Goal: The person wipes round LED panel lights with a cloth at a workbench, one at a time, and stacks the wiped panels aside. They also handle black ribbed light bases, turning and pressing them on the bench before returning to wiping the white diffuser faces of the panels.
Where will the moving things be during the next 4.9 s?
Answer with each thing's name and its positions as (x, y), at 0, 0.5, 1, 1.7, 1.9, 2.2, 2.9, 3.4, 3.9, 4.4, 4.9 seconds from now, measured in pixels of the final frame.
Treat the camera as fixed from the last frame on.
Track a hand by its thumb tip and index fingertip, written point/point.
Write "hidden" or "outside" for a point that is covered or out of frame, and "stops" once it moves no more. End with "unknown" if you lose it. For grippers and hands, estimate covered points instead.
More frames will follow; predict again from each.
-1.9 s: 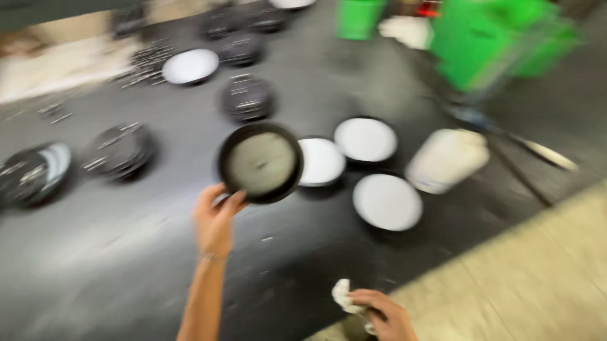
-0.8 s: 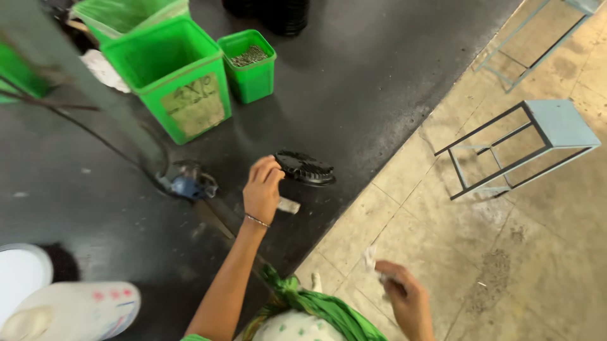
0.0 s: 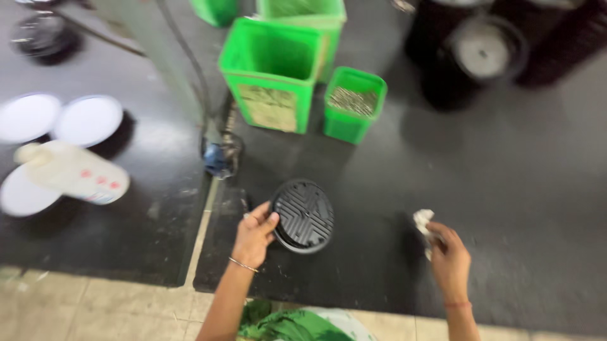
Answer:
black ribbed round light base: (303, 216) (328, 222) (340, 228) (337, 229) (334, 227) (329, 223) (331, 220) (332, 219) (332, 218) (327, 219) (327, 221)
left hand: (276, 217)/(277, 203) (298, 228)/(300, 218) (307, 236)/(318, 225) (304, 235)/(316, 226) (300, 233)/(310, 222) (300, 236)/(298, 221) (316, 233)/(308, 211) (320, 233)/(310, 211) (320, 232)/(311, 211) (314, 231)/(306, 211) (309, 231)/(303, 214)
right hand: (434, 239)/(429, 226) (317, 96)/(307, 88) (288, 104)/(297, 112) (298, 68)/(286, 57) (297, 59)/(284, 52) (337, 106)/(338, 104) (360, 220)/(355, 216) (348, 216)/(344, 213) stops

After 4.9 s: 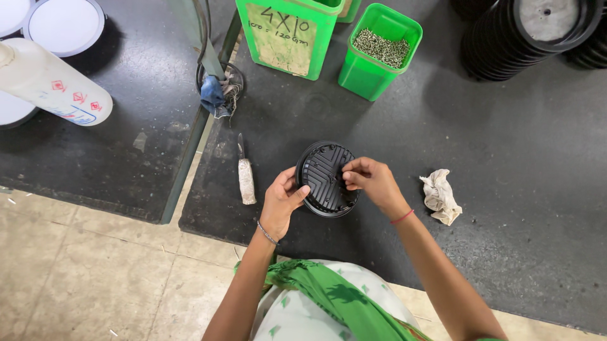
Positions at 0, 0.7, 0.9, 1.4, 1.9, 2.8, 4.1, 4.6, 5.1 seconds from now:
left hand: (308, 187)/(304, 168) (310, 186)/(305, 166) (310, 186)/(305, 166) (307, 188)/(303, 168) (310, 187)/(305, 166) (308, 189)/(302, 164) (309, 182)/(305, 164) (302, 176)/(309, 162) (294, 170)/(309, 160)
right hand: (348, 174)/(345, 170) (343, 180)/(341, 171) (341, 180)/(340, 170) (347, 178)/(348, 159) (341, 182)/(335, 130) (335, 183)/(339, 124) (346, 176)/(345, 169) stops

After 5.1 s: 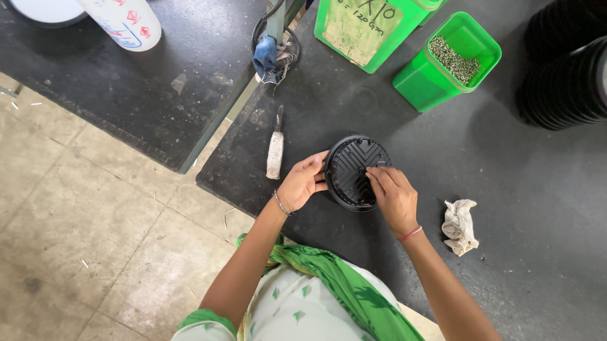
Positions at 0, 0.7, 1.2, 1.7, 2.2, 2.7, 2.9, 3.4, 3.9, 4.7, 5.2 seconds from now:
black ribbed round light base: (358, 172) (359, 173) (319, 204) (284, 209) (216, 230) (174, 298) (197, 269) (213, 252) (228, 249) (217, 291) (218, 299)
left hand: (319, 156)/(336, 151) (289, 204)/(299, 204) (296, 232)/(297, 228) (267, 248)/(267, 237) (169, 316)/(161, 317) outside outside outside outside outside/(179, 336) outside
right hand: (369, 176)/(370, 169) (388, 158)/(390, 148) (345, 204)/(351, 189) (329, 199)/(312, 190) (248, 213)/(239, 213) (226, 242)/(218, 241) (225, 250)/(216, 249) (240, 237)/(232, 237) (244, 246)/(230, 241) (247, 252)/(235, 249) (244, 255)/(232, 250)

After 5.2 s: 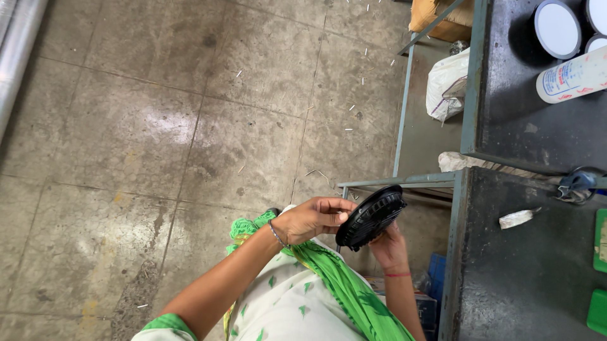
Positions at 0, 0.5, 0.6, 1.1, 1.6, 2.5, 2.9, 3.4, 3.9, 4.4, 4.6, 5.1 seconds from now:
black ribbed round light base: (371, 217) (360, 212) (359, 211) (362, 200) (362, 197) (481, 280) (496, 297) (505, 301) (503, 306) stops
left hand: (345, 218)/(358, 211) (341, 201)/(339, 200) (339, 197)/(337, 195) (275, 167)/(281, 157) (276, 180)/(269, 172) (454, 261)/(454, 260) (483, 286)/(480, 285) (495, 283)/(489, 283) (490, 289)/(489, 290) (488, 291)/(487, 292) stops
right hand: (389, 220)/(383, 206) (385, 221)/(381, 207) (385, 220)/(382, 208) (388, 217)/(383, 207) (389, 218)/(387, 209) (499, 304)/(509, 298) (519, 321)/(526, 319) (531, 321)/(535, 321) (524, 321)/(532, 322) (524, 320)/(531, 321) (522, 320)/(529, 321) (516, 323)/(522, 323)

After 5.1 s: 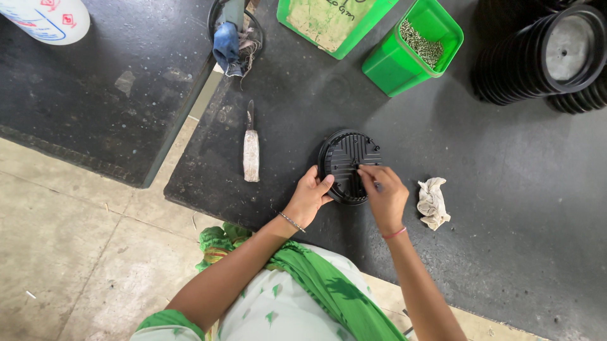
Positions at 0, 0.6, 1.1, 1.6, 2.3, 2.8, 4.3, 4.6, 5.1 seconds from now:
left hand: (332, 175)/(334, 173) (331, 177)/(333, 171) (327, 182)/(329, 173) (322, 184)/(323, 174) (327, 179)/(327, 171) stops
right hand: (363, 173)/(364, 167) (364, 170)/(374, 118) (355, 174)/(358, 120) (347, 176)/(352, 120) (352, 171)/(357, 123) (384, 158)/(390, 145) (366, 172)/(368, 164) stops

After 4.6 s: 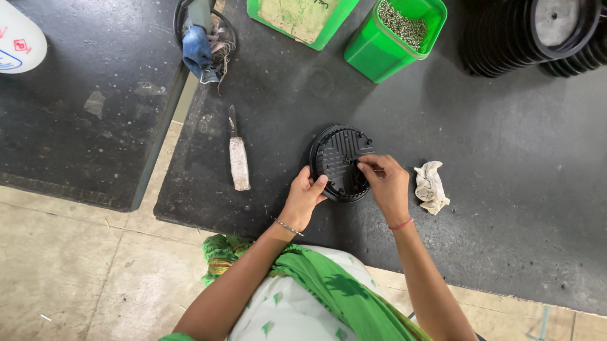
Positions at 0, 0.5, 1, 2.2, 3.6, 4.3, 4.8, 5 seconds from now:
black ribbed round light base: (343, 163) (344, 162) (345, 162) (346, 162) (346, 163) (340, 159) (362, 165) (415, 155)
left hand: (325, 176)/(327, 171) (325, 175)/(328, 169) (327, 175)/(329, 170) (329, 175)/(330, 168) (330, 179)/(329, 171) (320, 170)/(320, 166) (331, 172)/(339, 162) (362, 171)/(359, 152)
right hand: (361, 165)/(362, 157) (359, 162)/(360, 156) (359, 159)/(358, 154) (357, 165)/(343, 111) (354, 169)/(351, 114) (386, 150)/(393, 127) (405, 175)/(390, 168) (452, 173)/(445, 170)

